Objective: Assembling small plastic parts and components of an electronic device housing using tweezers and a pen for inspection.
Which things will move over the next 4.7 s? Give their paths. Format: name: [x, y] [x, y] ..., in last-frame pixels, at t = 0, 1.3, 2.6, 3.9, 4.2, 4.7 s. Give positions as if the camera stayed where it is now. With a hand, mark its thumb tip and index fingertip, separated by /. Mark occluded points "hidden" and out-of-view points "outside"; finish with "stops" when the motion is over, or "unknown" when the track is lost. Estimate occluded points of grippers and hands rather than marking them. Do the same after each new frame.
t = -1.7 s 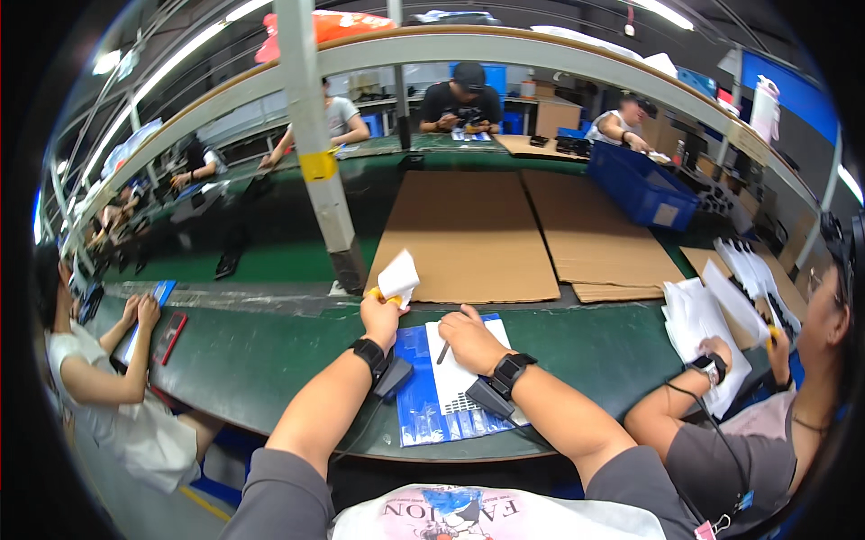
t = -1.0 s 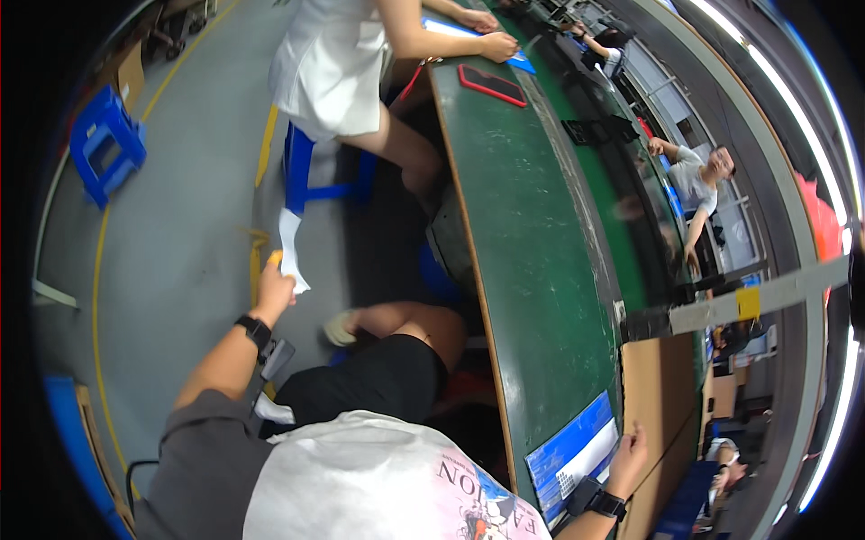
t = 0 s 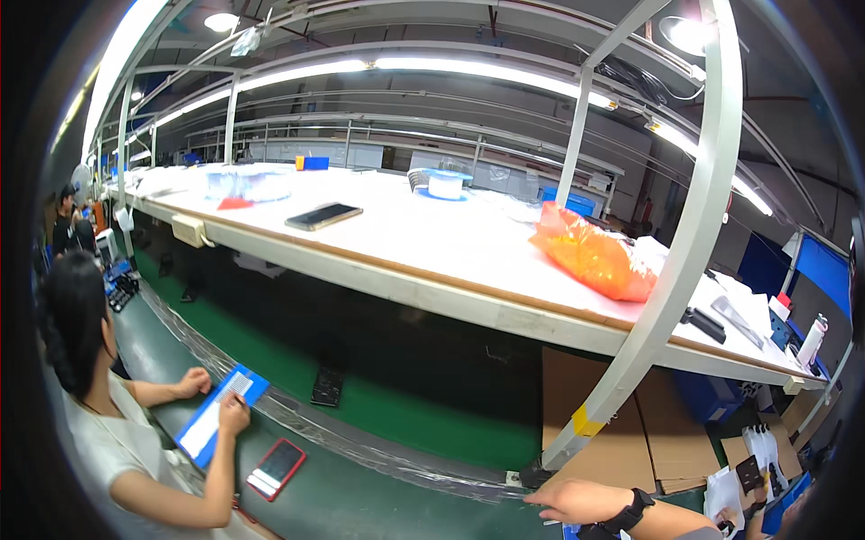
blue tape spool: [443, 185] [443, 185] [464, 139] [496, 200] stops
left hand: outside [377, 256]/[367, 247] [362, 256]/[366, 250] [355, 273]/[360, 265] [356, 200]/[359, 187] [357, 248]/[353, 245]
right hand: [542, 515]/[526, 501] [506, 172]/[506, 174] [498, 129]/[490, 128] unknown

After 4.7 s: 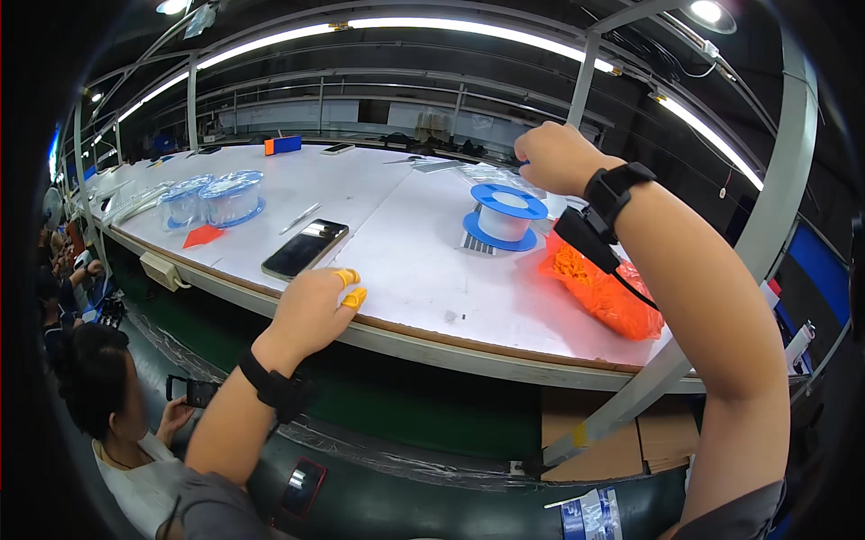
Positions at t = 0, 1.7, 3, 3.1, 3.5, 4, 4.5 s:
full strip of black adhesive pads: hidden [388, 211] [654, 500] [652, 488] [610, 510] [617, 504] [621, 505]
left hand: [358, 302]/[353, 294] [352, 323]/[352, 315] outside outside outside/[514, 539] outside outside
right hand: [537, 177]/[536, 170] [360, 245]/[404, 243] [663, 513]/[666, 507] [652, 506]/[654, 498] [610, 537]/[610, 527] [610, 516]/[620, 501] outside

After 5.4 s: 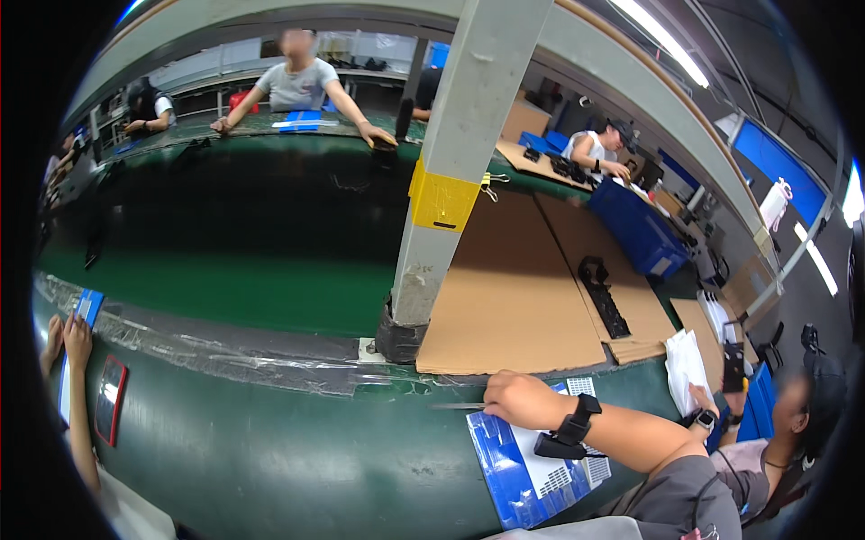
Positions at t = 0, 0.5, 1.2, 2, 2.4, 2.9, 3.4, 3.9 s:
metal tweezers: [466, 405] [691, 445] [603, 482] [604, 434] [630, 440] [611, 432] [614, 437] [594, 446]
black plastic device housing: [604, 298] [604, 298] [604, 298] [604, 298] [604, 298] [578, 287] [549, 376] [498, 392]
left hand: [412, 449]/[411, 442] [424, 527]/[421, 509] [487, 499]/[490, 433] [503, 498]/[524, 439] [579, 337]/[571, 329] [583, 277]/[575, 264] [524, 374]/[525, 358] [482, 392]/[491, 373]
right hand: [492, 411]/[494, 402] [656, 446]/[657, 435] [594, 461]/[597, 450] [585, 438]/[575, 433] [605, 445]/[599, 436] [597, 433]/[586, 430] [594, 440]/[589, 437] [580, 447]/[570, 443]

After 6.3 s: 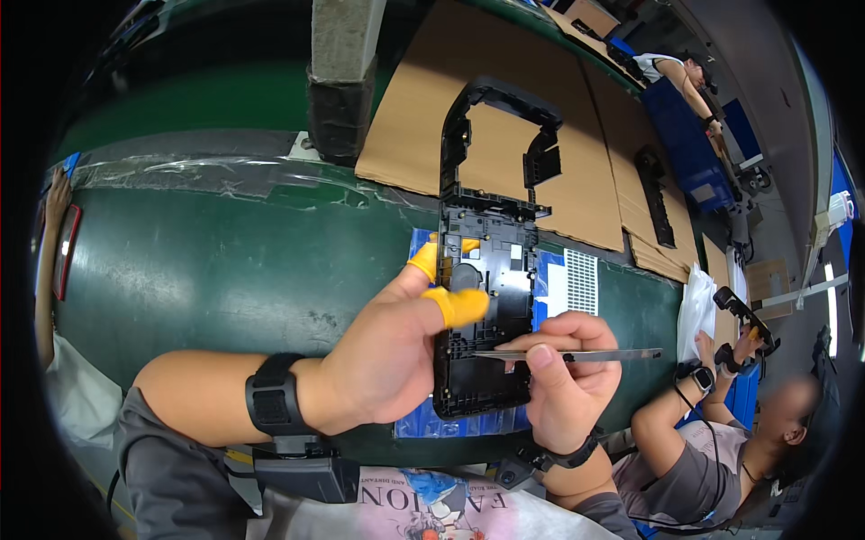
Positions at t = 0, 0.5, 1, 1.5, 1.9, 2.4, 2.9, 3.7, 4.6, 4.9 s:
metal tweezers: [568, 355] [576, 359] [562, 364] [559, 377] [599, 380] [566, 336] [567, 337] [623, 330] [649, 386] [662, 396]
black plastic device housing: [489, 256] [493, 256] [474, 200] [460, 225] [469, 247] [491, 279] [490, 278] [483, 286] [246, 63] [246, 63]
left hand: [475, 300]/[491, 247] [472, 351]/[489, 246] [466, 256]/[464, 179] [421, 215]/[450, 212] [443, 239]/[467, 229] [457, 289]/[488, 263] [449, 276]/[481, 264] [462, 338]/[475, 262] [210, 67]/[202, 50] [243, 210]/[254, 184]
right hand: [539, 349]/[551, 326] [535, 354]/[550, 332] [542, 361]/[542, 354] [527, 375]/[540, 360] [577, 376]/[590, 362] [542, 326]/[560, 305] [540, 327]/[560, 307] [619, 322]/[629, 297] [642, 371]/[651, 361] [651, 385]/[662, 371]

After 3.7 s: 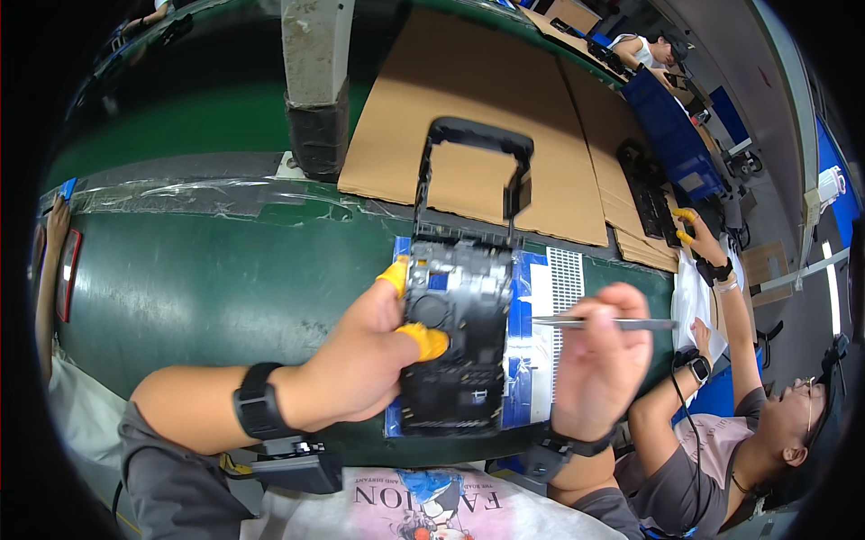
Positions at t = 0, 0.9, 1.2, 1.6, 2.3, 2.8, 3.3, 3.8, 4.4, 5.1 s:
metal tweezers: [605, 323] [644, 379] [657, 388] [678, 185] [634, 273] [570, 365] [558, 366] [555, 368] [504, 382] [503, 374]
black plastic device housing: [461, 286] [232, 92] stops
black plastic device housing: [638, 189] [638, 189] [638, 189] [638, 189] [550, 213] [394, 275] [370, 268] [371, 261] [423, 304] [416, 299]
left hand: [445, 337]/[456, 265] [202, 89]/[193, 72] [240, 226]/[248, 201] [347, 323]/[360, 307] [447, 228]/[474, 239] [365, 291]/[364, 257] [292, 291]/[326, 257] [319, 290]/[329, 252] [378, 316]/[393, 298] [396, 350]/[386, 291]
right hand: [600, 315]/[611, 290] [635, 364]/[644, 354] [645, 378]/[656, 363] [667, 198]/[668, 191] [524, 283]/[520, 268] [554, 350]/[530, 360] [532, 365]/[538, 352] [527, 367]/[530, 354] [469, 391]/[470, 364] [466, 381]/[472, 352]

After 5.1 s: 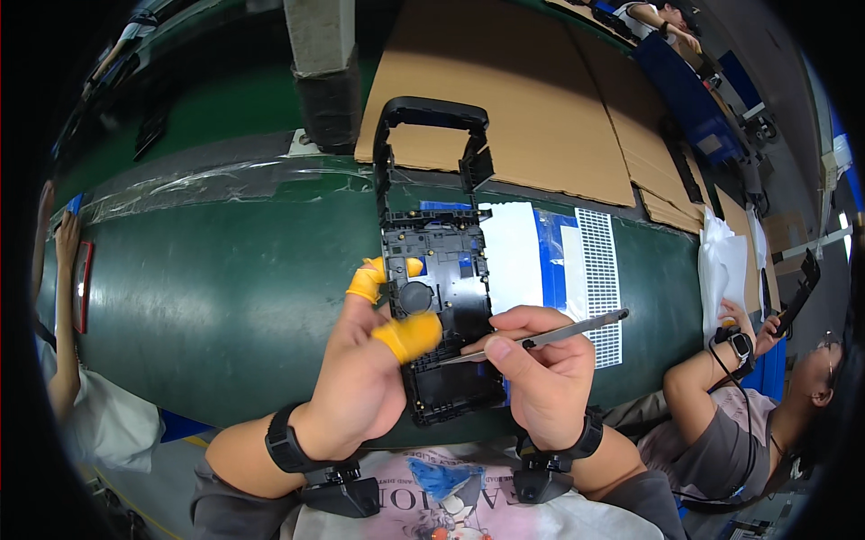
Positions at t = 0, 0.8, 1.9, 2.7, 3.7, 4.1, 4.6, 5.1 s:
metal tweezers: [535, 339] [590, 338] [544, 337] [538, 338] [597, 333] [618, 331] [664, 372] [667, 388]
black plastic device housing: [438, 266] [451, 223] [395, 272] [385, 271] [385, 272] [442, 272] [219, 95] hidden
left hand: [420, 320]/[405, 260] [331, 262]/[351, 219] [398, 298]/[413, 259] [402, 306]/[413, 261] [402, 308]/[416, 262] [409, 366]/[394, 272] [192, 90]/[204, 89] [486, 233]/[494, 210]
right hand: [496, 349]/[500, 318] [558, 338]/[562, 322] [515, 337]/[522, 302] [504, 341]/[513, 311] unknown

